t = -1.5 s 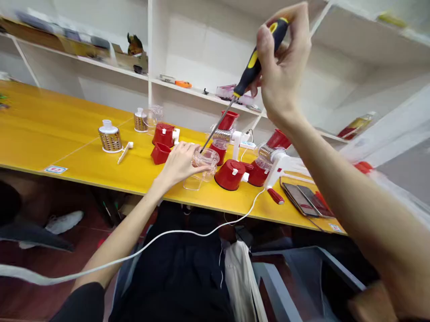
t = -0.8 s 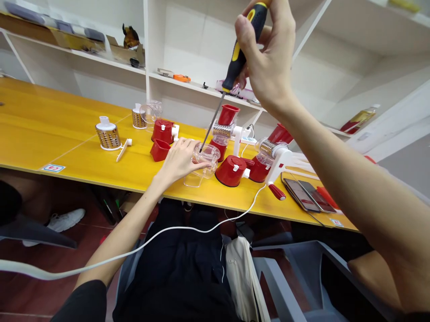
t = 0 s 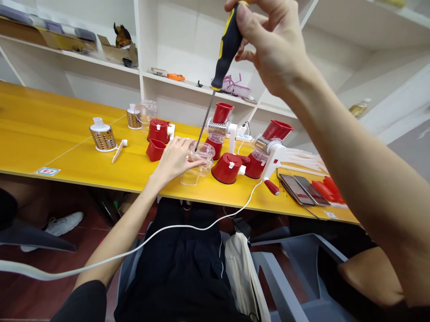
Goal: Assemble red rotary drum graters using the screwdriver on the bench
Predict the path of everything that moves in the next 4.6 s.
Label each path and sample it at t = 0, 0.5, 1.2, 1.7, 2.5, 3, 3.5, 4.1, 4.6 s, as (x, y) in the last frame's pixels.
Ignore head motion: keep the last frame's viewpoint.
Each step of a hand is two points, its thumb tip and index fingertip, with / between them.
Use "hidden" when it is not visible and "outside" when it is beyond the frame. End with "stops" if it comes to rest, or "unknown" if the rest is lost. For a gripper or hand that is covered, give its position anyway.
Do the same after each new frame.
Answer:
right hand: (231, 10)/(226, 12) (235, 7)/(221, 2) (232, 0)/(231, 18) (236, 9)/(234, 15) (239, 10)/(233, 12) outside/(231, 15) outside/(225, 13) (246, 26)/(228, 11) (227, 8)/(233, 10)

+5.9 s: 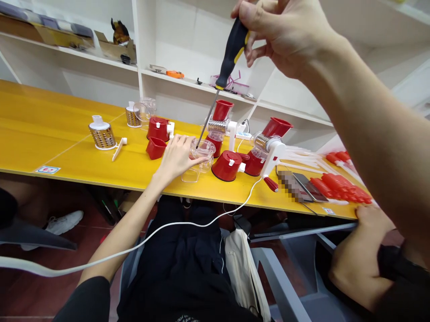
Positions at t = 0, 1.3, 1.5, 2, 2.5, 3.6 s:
right hand: (236, 6)/(236, 17) (242, 5)/(239, 13) (250, 15)/(233, 8) (248, 5)/(230, 10) (244, 17)/(226, 1) (231, 16)/(238, 13)

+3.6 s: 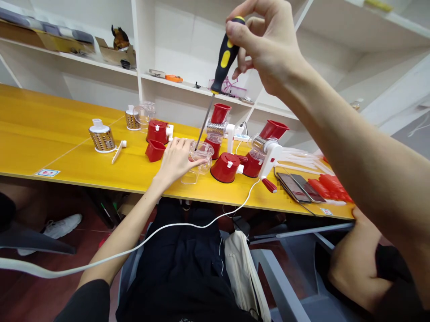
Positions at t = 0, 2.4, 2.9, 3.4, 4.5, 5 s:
black and yellow screwdriver: (219, 79) (309, 181) (300, 187) (289, 194) (272, 163) (273, 162)
red square pusher cup: (155, 151) (212, 220) (212, 222) (212, 224) (155, 152) (169, 151)
small dark screw: hidden hidden hidden (223, 221) (203, 162) (207, 163)
left hand: (205, 161)/(193, 144) (213, 235)/(207, 201) (215, 244)/(210, 204) (214, 243)/(210, 204) (158, 158)/(145, 143) (151, 142)/(145, 137)
right hand: (225, 27)/(232, 24) (387, 165)/(352, 158) unknown

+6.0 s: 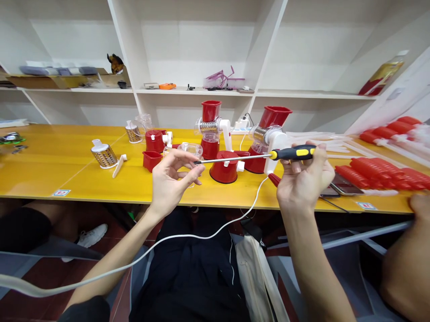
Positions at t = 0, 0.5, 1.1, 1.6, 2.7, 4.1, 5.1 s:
black and yellow screwdriver: (270, 156) (282, 157) (291, 157) (292, 156) (287, 153) (255, 149) (280, 129)
clear plastic grater housing: (189, 153) (189, 153) (189, 153) (189, 153) (189, 153) (189, 153) (187, 164)
small dark screw: (197, 162) (202, 168) (201, 166) (189, 155) (187, 159) (182, 156) (206, 134)
left hand: (211, 172)/(197, 163) (209, 176)/(201, 167) (203, 162)/(200, 168) (196, 153)/(192, 164) (188, 156)/(188, 163) (168, 143)/(179, 149) (193, 164)/(184, 135)
right hand: (329, 143)/(307, 146) (352, 142)/(325, 144) (379, 138)/(346, 145) (389, 145)/(354, 142) (388, 145)/(346, 145) (301, 138)/(294, 141) (343, 110)/(332, 122)

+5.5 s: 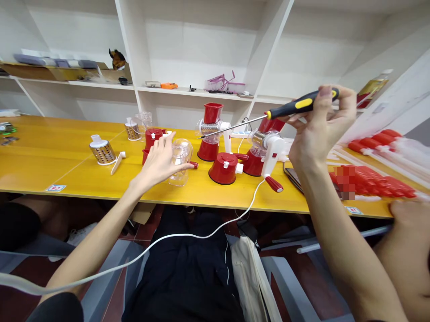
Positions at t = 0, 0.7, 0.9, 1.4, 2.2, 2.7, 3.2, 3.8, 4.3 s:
black and yellow screwdriver: (275, 113) (233, 77) (218, 78) (208, 77) (191, 77) (189, 81) (191, 81) stops
small dark screw: (202, 138) (191, 149) (186, 151) (186, 152) (185, 154) (183, 156) stops
left hand: (191, 164)/(178, 133) (184, 169)/(181, 141) (183, 170)/(183, 146) stops
right hand: (330, 86)/(324, 95) (246, 18)/(248, 25) (227, 15)/(230, 25) unknown

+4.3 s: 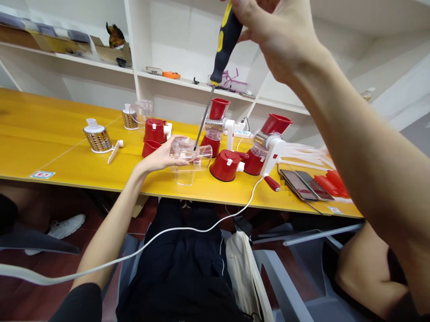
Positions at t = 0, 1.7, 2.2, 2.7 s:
right hand: outside (233, 3)/outside outside (232, 1)/outside

